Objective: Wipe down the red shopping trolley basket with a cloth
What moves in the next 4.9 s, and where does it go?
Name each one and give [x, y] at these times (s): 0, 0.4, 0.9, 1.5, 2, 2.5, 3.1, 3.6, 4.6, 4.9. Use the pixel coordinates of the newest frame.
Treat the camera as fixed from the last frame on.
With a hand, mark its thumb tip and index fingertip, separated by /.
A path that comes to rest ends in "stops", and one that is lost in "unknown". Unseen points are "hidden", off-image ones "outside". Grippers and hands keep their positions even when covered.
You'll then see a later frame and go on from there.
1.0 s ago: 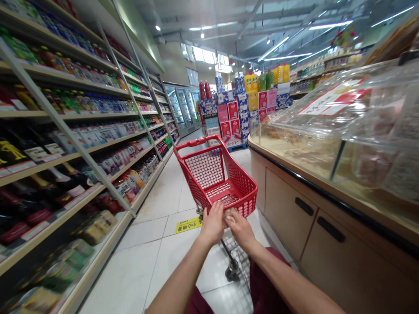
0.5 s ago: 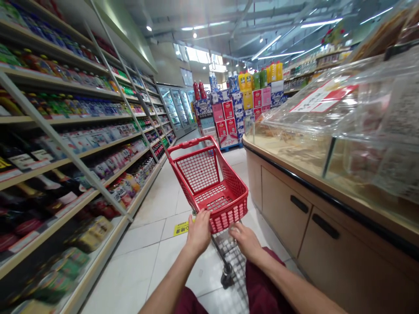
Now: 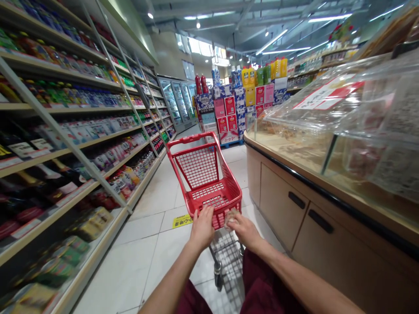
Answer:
small white cloth: [230, 217] [237, 222] [243, 204] [233, 207] [220, 209] [212, 221] [204, 207] [209, 211] [217, 221] [192, 217]
left hand: [210, 226]/[213, 208] [210, 229]/[215, 210] [209, 228]/[214, 208] [202, 229]/[204, 208] [205, 238]/[207, 215] [205, 237]/[206, 212] [202, 214]/[206, 203] [204, 214]/[209, 207] [208, 225]/[214, 218] [193, 222]/[200, 214]
right hand: [234, 221]/[227, 221] [241, 225]/[234, 222] [248, 218]/[241, 214] [235, 214]/[227, 210] [229, 215]/[220, 211] [219, 228]/[209, 218] [233, 211]/[224, 199] [229, 209]/[228, 195] [225, 218]/[222, 204] [226, 219]/[222, 207]

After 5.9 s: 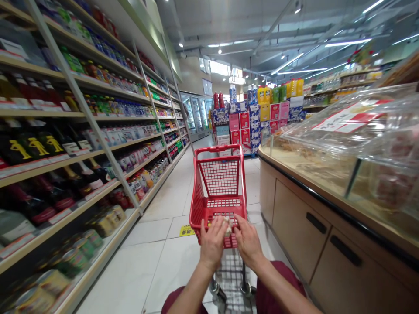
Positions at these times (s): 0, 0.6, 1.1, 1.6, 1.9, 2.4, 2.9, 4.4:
red shopping trolley: [220, 199] [220, 200] [219, 201] [221, 201] [222, 204] [211, 209] [211, 216] [219, 217]
small white cloth: [227, 227] [230, 227] [224, 228] [214, 228] [242, 235] [246, 227] [203, 213] [198, 207]
left hand: [218, 231]/[224, 223] [219, 232]/[227, 226] [217, 233]/[224, 226] [210, 231]/[215, 227] [237, 237]/[243, 234] [237, 231]/[243, 224] [199, 221]/[208, 212] [189, 211]/[198, 204]
right hand: [237, 227]/[234, 215] [238, 231]/[234, 218] [242, 231]/[238, 217] [239, 234]/[237, 223] [258, 216]/[256, 213] [255, 225]/[249, 227] [249, 232]/[244, 223] [259, 223]/[253, 220]

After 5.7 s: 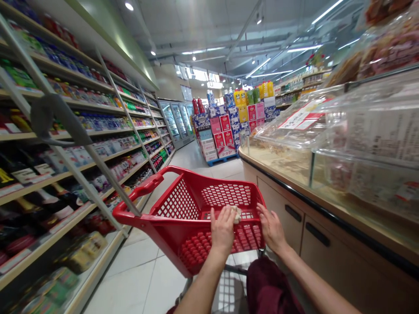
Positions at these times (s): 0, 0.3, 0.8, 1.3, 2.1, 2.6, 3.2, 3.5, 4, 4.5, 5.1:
small white cloth: [236, 214] [228, 217] [179, 218] [186, 221] [225, 223] [244, 218] [206, 218] [197, 224] [175, 219] [198, 220] [222, 215]
left hand: [237, 223]/[243, 214] [224, 222]/[231, 215] [183, 227]/[192, 217] [174, 230]/[185, 219] [210, 227]/[219, 218] [242, 223]/[247, 215] [194, 225]/[205, 217] [176, 231]/[189, 221] [172, 229]/[184, 219] [194, 226]/[202, 217] [222, 225]/[228, 216]
right hand: [262, 216]/[255, 205] [260, 214]/[255, 205] [239, 221]/[234, 216] [233, 225]/[229, 221] [240, 221]/[233, 213] [254, 213]/[248, 203] [239, 218]/[235, 211] [238, 221]/[234, 215] [238, 222]/[234, 219] [239, 222]/[236, 218] [246, 219]/[241, 212]

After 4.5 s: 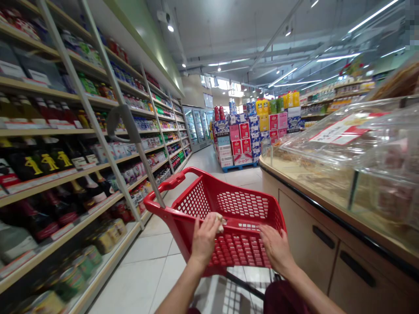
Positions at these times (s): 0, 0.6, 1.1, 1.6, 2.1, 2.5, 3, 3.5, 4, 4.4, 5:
small white cloth: [219, 223] [243, 222] [274, 234] [255, 230] [263, 233] [264, 235] [287, 238] [267, 234] [254, 250] [245, 261] [210, 238]
left hand: [215, 228]/[223, 220] [243, 232]/[250, 224] [269, 238]/[275, 230] [219, 225]/[220, 221] [225, 228]/[226, 226] [227, 228]/[227, 225] [232, 230]/[236, 221] [212, 233]/[213, 217] [196, 235]/[199, 217] [186, 235]/[190, 217] [160, 234]/[162, 213]
right hand: [262, 233]/[256, 228] [270, 231]/[263, 222] [283, 230]/[275, 218] [265, 236]/[257, 225] [277, 239]/[265, 226] [277, 238]/[266, 225] [295, 245]/[284, 230] [278, 249]/[266, 237] [256, 251]/[245, 245] [244, 259]/[235, 253] [216, 253]/[208, 249]

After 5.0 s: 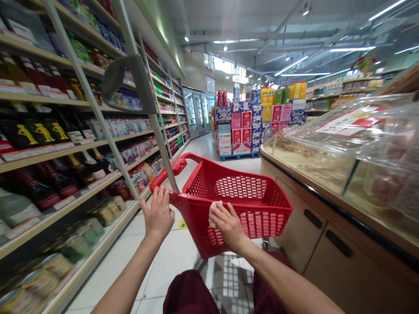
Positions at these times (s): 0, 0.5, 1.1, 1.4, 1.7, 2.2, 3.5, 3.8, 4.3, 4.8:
red shopping trolley: [226, 207] [228, 209] [227, 208] [227, 208] [226, 206] [226, 208] [220, 205] [221, 203] [222, 199] [223, 194]
small white cloth: [214, 214] [198, 228] [186, 205] [189, 206] [199, 208] [218, 209] [261, 211] [272, 211] [288, 220] [289, 214]
left hand: [168, 207]/[169, 189] [162, 211]/[169, 191] [161, 211]/[169, 191] [161, 211]/[169, 191] [162, 211]/[169, 190] [163, 210]/[168, 192] [197, 209]/[201, 195] unknown
right hand: [219, 226]/[211, 223] [194, 230]/[189, 228] [188, 217]/[182, 214] [195, 216]/[187, 213] [203, 213]/[195, 209] [216, 217]/[209, 214] [266, 222]/[257, 214] [276, 220]/[269, 213] [285, 218]/[279, 210] [300, 224]/[288, 214]

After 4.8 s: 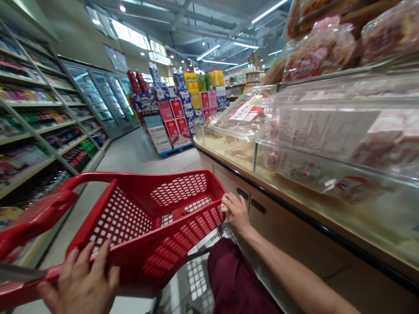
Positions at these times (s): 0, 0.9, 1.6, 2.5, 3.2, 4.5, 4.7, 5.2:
red shopping trolley: [141, 230] [141, 232] [143, 229] [145, 224] [145, 222] [145, 219] [144, 220] [147, 220]
small white cloth: [224, 206] [200, 211] [197, 209] [210, 204] [200, 206] [214, 193] [192, 208] [209, 195]
left hand: [113, 263]/[103, 243] [111, 262]/[106, 238] [128, 260]/[119, 238] [147, 254]/[141, 232] [160, 246]/[158, 224] [160, 233]/[164, 213] stops
right hand: [233, 212]/[223, 207] [212, 210]/[201, 204] [211, 210]/[201, 202] [218, 208]/[209, 198] [208, 210]/[202, 200] [216, 200]/[208, 192] [209, 205]/[198, 197] [215, 202]/[206, 194]

